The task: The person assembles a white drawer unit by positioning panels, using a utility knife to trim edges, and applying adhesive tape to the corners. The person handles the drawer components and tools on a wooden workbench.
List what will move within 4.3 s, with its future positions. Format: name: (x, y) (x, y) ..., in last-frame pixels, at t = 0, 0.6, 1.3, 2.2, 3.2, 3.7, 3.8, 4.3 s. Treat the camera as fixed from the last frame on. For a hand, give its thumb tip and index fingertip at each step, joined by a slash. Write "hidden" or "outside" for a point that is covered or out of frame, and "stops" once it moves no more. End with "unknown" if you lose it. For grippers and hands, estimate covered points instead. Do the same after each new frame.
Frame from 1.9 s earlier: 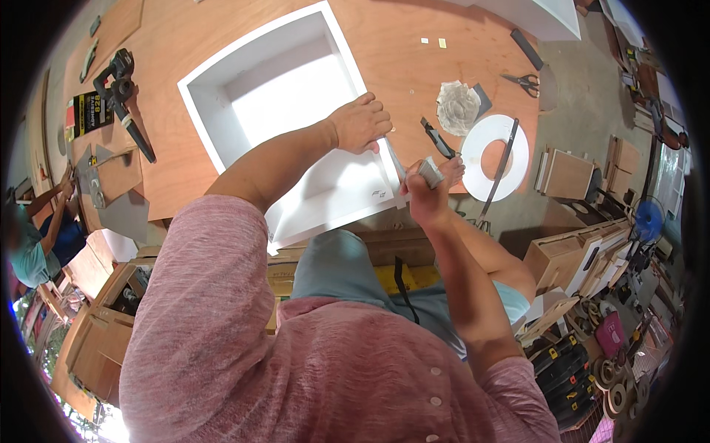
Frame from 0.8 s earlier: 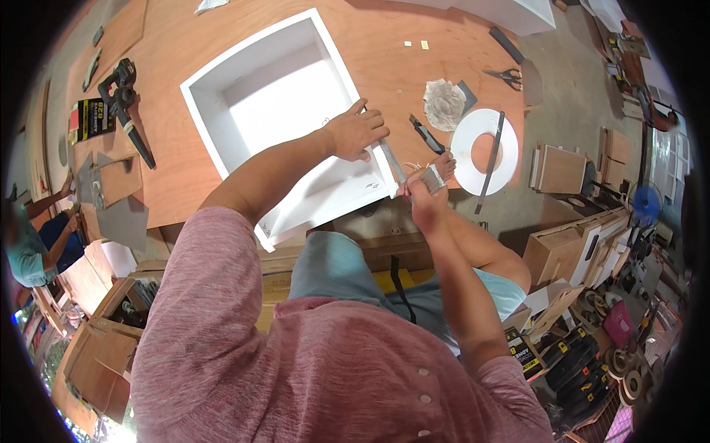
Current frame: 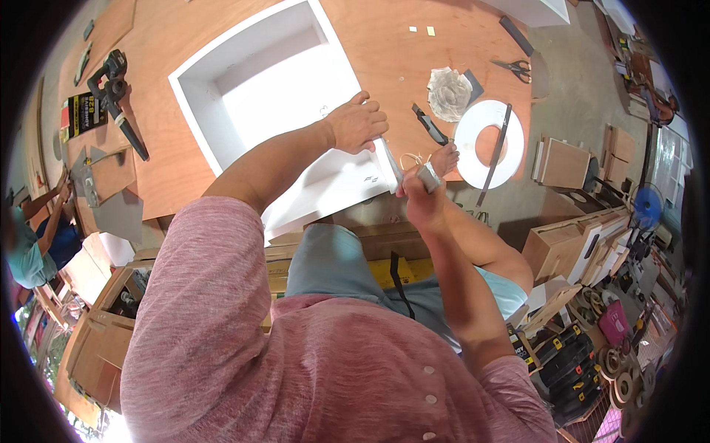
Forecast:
steel try square: (396, 169) (395, 171) (400, 181) (398, 183) (404, 191) (406, 195) (407, 196) (406, 186)
left hand: (374, 147)/(375, 131) (369, 150)/(374, 132) (376, 162)/(380, 143) (376, 163)/(379, 145) (380, 173)/(384, 155) (381, 172)/(384, 158) (381, 174)/(384, 158) (378, 167)/(394, 144)
right hand: (410, 178)/(404, 188) (407, 184)/(402, 191) (412, 195)/(409, 202) (407, 201)/(404, 209) (413, 203)/(410, 212) (412, 208)/(409, 212) (412, 209)/(409, 212) (417, 201)/(412, 207)

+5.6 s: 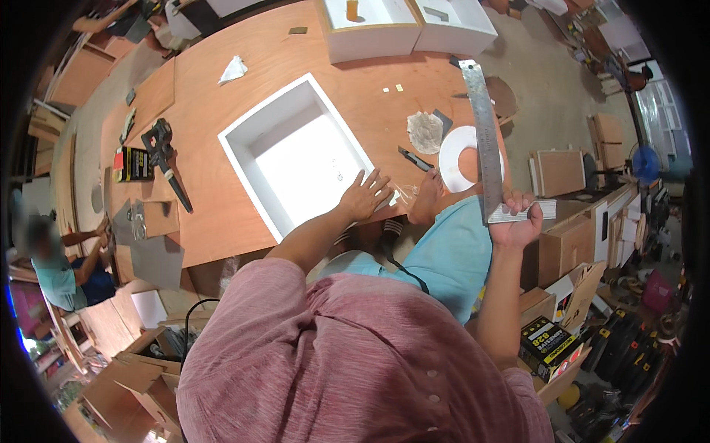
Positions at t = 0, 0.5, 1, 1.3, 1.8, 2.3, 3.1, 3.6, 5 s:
steel try square: (488, 155) (497, 158) (505, 161) (500, 160) (499, 163) (492, 160) (346, 108) (341, 111) (356, 122)
left hand: (375, 202)/(391, 187) (335, 148)/(348, 143) (323, 131)/(331, 126) (359, 194)/(369, 186) (299, 122)/(312, 111) (329, 155)/(340, 141) (324, 121)/(336, 103) (331, 120)/(337, 110) (330, 121)/(340, 109)
right hand: (538, 205)/(527, 210) (545, 219)/(532, 222) (552, 226)/(539, 227) (550, 220)/(537, 226) (552, 219)/(540, 227) (540, 220)/(527, 222) (350, 95)/(353, 110) (349, 101)/(352, 111) (370, 124)/(369, 132)

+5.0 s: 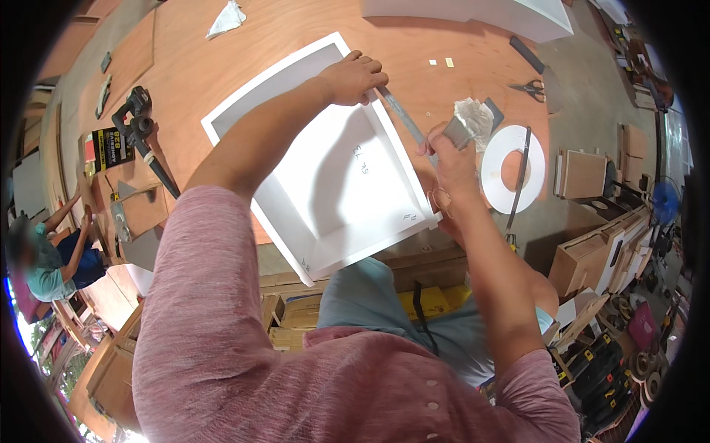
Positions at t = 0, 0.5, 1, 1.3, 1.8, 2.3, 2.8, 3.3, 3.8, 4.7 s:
steel try square: (412, 126) (412, 143) (411, 151) (410, 153) (422, 158) (420, 165) (414, 173) (555, 155) (558, 138) (560, 129)
left hand: (362, 100)/(377, 85) (376, 121)/(382, 105) (374, 122)/(379, 108) (374, 121)/(375, 109) (375, 136)/(388, 115) (383, 137)/(385, 122) (375, 135)/(384, 115) (379, 201)/(402, 152) (331, 115)/(359, 75) (318, 38)/(323, 25)
right hand: (432, 135)/(428, 146) (431, 148)/(429, 160) (434, 165)/(436, 175) (430, 176)/(429, 186) (445, 171)/(438, 183) (443, 178)/(444, 190) (430, 198)/(425, 203) (576, 182)/(565, 182) (569, 161)/(554, 163) (576, 146)/(563, 147)

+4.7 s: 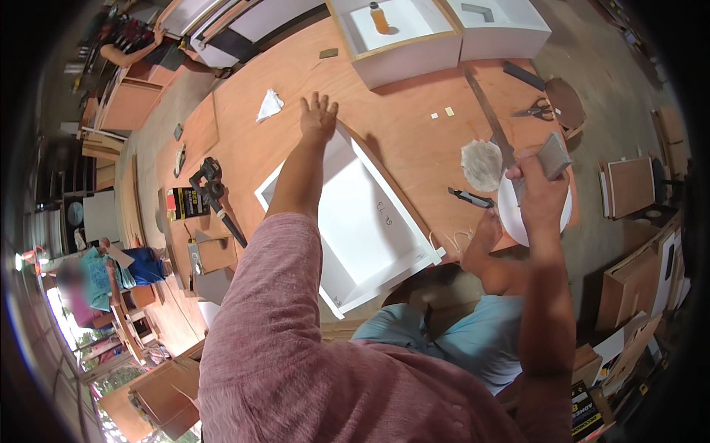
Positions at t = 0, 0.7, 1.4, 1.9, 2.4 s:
steel try square: (505, 142) (487, 134) (503, 185) (497, 190) (495, 194)
left hand: (332, 119)/(335, 106) (409, 247)/(413, 219) (339, 274)/(330, 272) (322, 270)/(314, 264) (299, 260)/(274, 261)
right hand: (525, 152)/(518, 159) (514, 136)/(512, 144) (554, 191)/(548, 199) (537, 193)/(533, 199) (529, 202)/(526, 207)

